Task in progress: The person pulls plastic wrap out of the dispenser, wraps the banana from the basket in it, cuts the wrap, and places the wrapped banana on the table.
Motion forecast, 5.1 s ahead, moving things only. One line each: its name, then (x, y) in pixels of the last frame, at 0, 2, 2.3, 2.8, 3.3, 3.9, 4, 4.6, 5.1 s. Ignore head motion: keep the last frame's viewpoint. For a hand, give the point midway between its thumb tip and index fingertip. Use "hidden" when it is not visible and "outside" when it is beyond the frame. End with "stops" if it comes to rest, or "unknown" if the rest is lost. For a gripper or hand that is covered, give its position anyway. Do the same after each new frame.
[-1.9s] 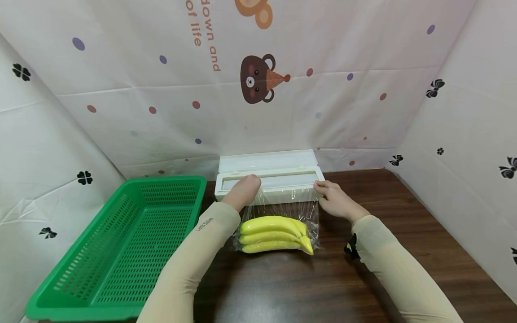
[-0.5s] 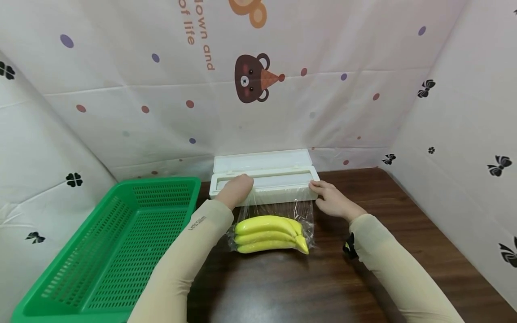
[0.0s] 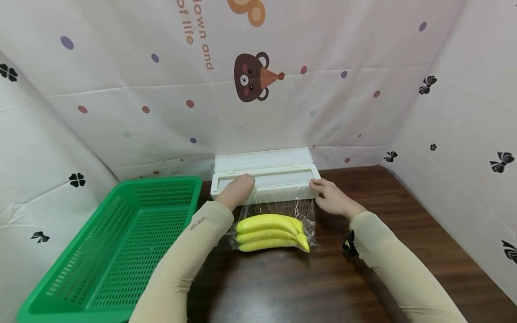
left hand: (251, 189) (264, 189) (264, 189) (263, 189) (265, 187) stops

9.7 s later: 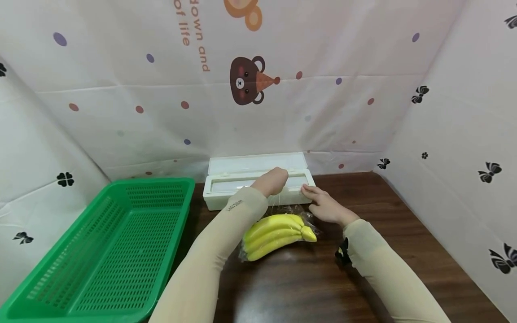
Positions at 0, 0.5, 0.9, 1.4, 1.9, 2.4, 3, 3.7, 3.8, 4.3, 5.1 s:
left hand: (281, 187) (285, 186) (285, 186) (288, 186) (290, 185) (292, 184) (295, 185) (302, 186) (303, 187) (306, 186) (311, 186)
right hand: (308, 196) (308, 195) (309, 195) (311, 195) (312, 194) (314, 194) (315, 194) (316, 193) (316, 194) (316, 194) (320, 194)

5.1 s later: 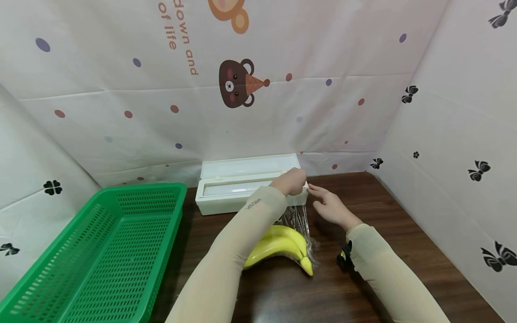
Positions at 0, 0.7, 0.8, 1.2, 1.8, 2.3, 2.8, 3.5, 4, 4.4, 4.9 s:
sheet of clear plastic wrap: (294, 220) (294, 220) (294, 220) (294, 220) (282, 222) (277, 225) (273, 227) (261, 236) (256, 240) (253, 250) (252, 259)
left hand: (304, 188) (307, 190) (308, 190) (306, 181) (291, 193) (288, 199) (282, 201) (266, 214) (256, 218) (243, 218) (237, 216)
right hand: (313, 195) (313, 195) (312, 195) (310, 190) (299, 191) (300, 197) (303, 199) (304, 198) (309, 197) (309, 198) (314, 200)

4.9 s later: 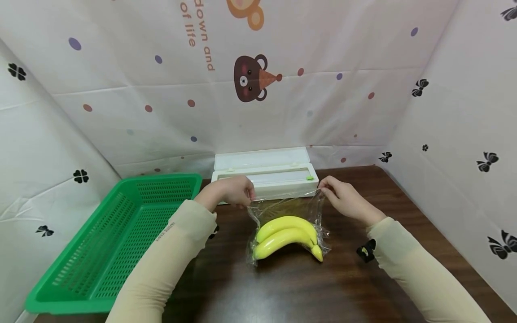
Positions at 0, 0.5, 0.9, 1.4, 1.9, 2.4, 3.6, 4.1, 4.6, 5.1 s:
bunch of yellow bananas: (287, 232) (287, 232) (287, 232) (287, 232) (287, 232) (287, 232) (287, 231) (285, 228) (281, 226) (278, 224)
sheet of clear plastic wrap: (288, 214) (286, 216) (288, 227) (287, 233) (286, 235) (287, 234) (288, 231) (286, 228) (282, 227) (279, 224)
left hand: (251, 205) (247, 210) (249, 225) (242, 239) (250, 250) (259, 253) (276, 241) (273, 234) (273, 221) (282, 226)
right hand: (323, 190) (327, 196) (332, 212) (335, 229) (330, 239) (323, 240) (303, 234) (299, 228) (296, 222) (294, 217)

